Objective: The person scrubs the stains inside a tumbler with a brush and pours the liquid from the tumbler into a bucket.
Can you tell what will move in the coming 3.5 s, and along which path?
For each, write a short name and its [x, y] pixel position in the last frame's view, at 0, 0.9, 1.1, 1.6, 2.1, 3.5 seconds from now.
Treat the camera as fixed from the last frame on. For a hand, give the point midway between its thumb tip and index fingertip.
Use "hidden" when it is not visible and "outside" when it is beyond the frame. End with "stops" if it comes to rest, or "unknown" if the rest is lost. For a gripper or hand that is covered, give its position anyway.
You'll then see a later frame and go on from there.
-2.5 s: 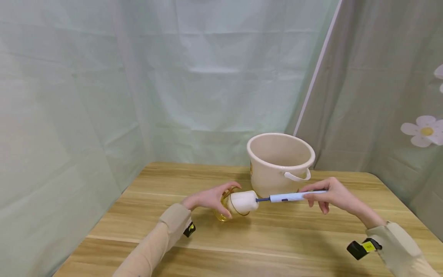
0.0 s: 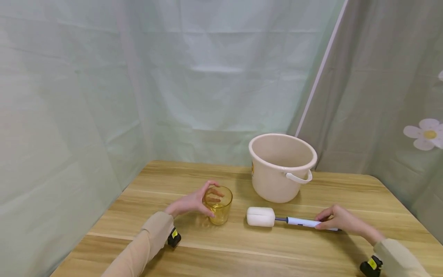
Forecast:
sponge brush with blue handle: [294, 221] [295, 228] stops
right hand: [309, 226] [309, 217] [311, 206] [317, 175] [311, 158] [305, 150]

